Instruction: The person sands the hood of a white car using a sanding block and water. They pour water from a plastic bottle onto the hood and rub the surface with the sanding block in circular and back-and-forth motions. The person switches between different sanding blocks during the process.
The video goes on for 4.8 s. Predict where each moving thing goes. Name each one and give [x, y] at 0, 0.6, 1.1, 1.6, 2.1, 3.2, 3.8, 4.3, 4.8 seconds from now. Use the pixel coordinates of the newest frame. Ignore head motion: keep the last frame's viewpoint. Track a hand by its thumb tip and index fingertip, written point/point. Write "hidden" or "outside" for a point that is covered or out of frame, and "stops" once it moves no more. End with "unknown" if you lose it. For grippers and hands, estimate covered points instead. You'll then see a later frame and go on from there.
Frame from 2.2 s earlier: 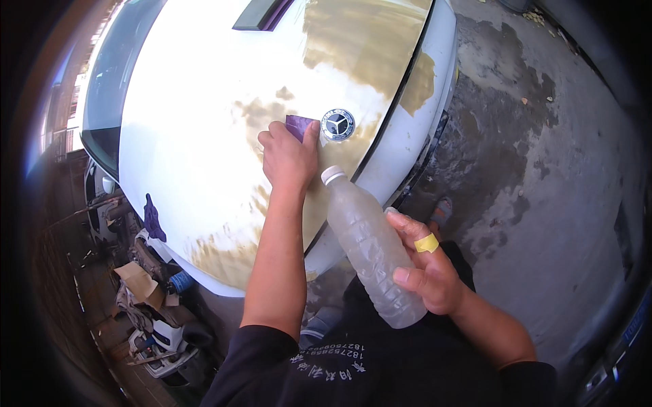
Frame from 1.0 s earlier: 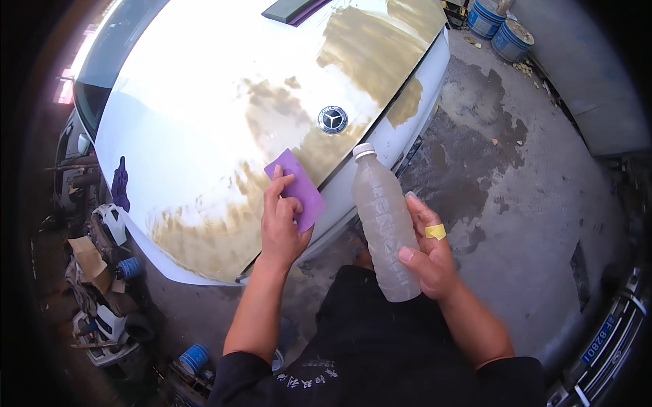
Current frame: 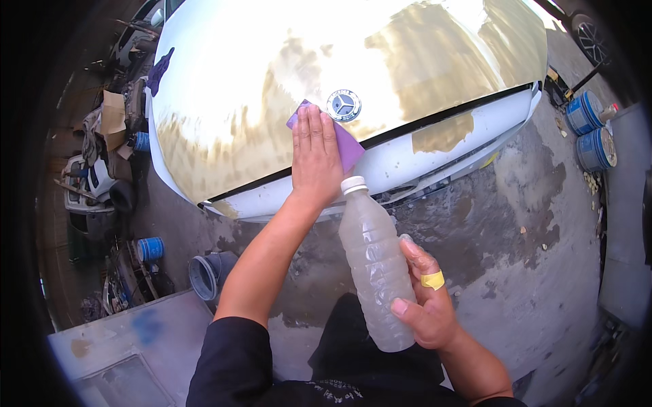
purple sandpaper sheet: [326, 140] [327, 139] [355, 160] [376, 162] [380, 158] [299, 187] [278, 180] [296, 160] [292, 95]
clear plastic water bottle with white cap: [375, 267] [381, 265] [398, 264] [387, 252] [400, 250] [326, 263] [299, 264] [282, 258] [270, 248]
left hand: [352, 158]/[331, 118] [356, 158]/[328, 115] [366, 174]/[354, 131] [366, 166]/[374, 139] [381, 157]/[391, 129] [295, 188]/[308, 163] [285, 179]/[287, 151] [294, 160]/[295, 125] [295, 110]/[278, 78]
right hand: [395, 305]/[406, 240] [400, 297]/[412, 230] [416, 300]/[423, 236] [408, 288]/[414, 223] [422, 285]/[428, 222] [333, 297]/[356, 241] [302, 299]/[327, 243] [284, 293]/[312, 235] [269, 283]/[303, 224]

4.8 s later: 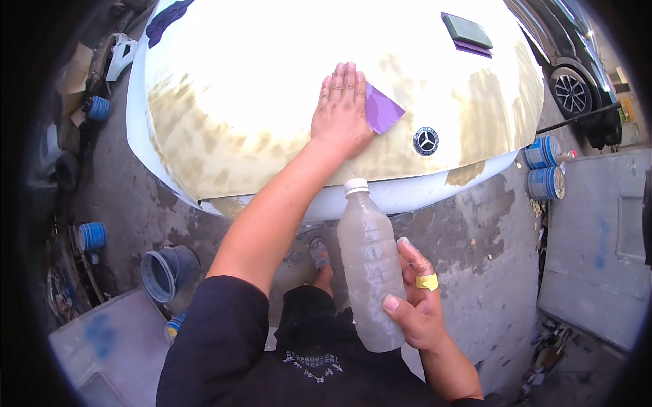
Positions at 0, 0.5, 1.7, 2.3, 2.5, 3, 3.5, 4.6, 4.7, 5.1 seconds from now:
purple sandpaper sheet: [369, 106] [322, 87] [247, 102] [227, 77] [385, 118] [265, 131] [235, 166] [252, 172] [228, 177] [442, 183]
clear plastic water bottle with white cap: [370, 268] [361, 269] [326, 254] [345, 257] [383, 234] [435, 230] [436, 225] [466, 207] [472, 204] [480, 190]
left hand: [365, 122]/[359, 82] [336, 100]/[311, 68] [266, 107]/[234, 85] [249, 77]/[216, 64] [376, 124]/[359, 85] [282, 130]/[239, 126] [258, 163]/[218, 166] [270, 169]/[229, 169] [253, 169]/[213, 173] [437, 181]/[422, 158]
right hand: [387, 303]/[400, 245] [377, 305]/[392, 243] [342, 293]/[361, 221] [364, 294]/[378, 225] [409, 269]/[414, 202] [466, 248]/[447, 193] [469, 240]/[442, 189] [498, 223]/[474, 173] [503, 220]/[480, 170] [512, 210]/[490, 162]

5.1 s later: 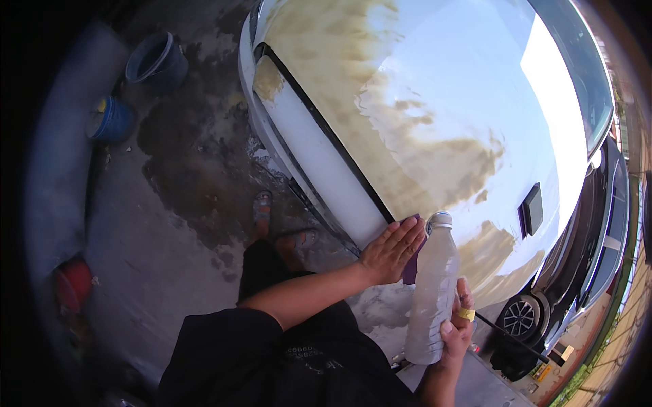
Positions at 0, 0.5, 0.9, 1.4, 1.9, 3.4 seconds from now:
purple sandpaper sheet: [409, 254] [330, 67] [334, 61] [304, 36] [277, 57] [299, 17]
clear plastic water bottle with white cap: [433, 290] [403, 286] [380, 247] [333, 166] [315, 149] [292, 109]
left hand: [406, 250]/[420, 224] [340, 82]/[318, 44] [341, 72]/[311, 39] [308, 47]/[281, 25] [293, 56]/[271, 45] [307, 32]/outside
right hand: [442, 326]/[457, 282] [413, 323]/[431, 274] [391, 293]/[411, 232] [342, 209]/[369, 152] [323, 183]/[353, 134] [290, 131]/[338, 98]

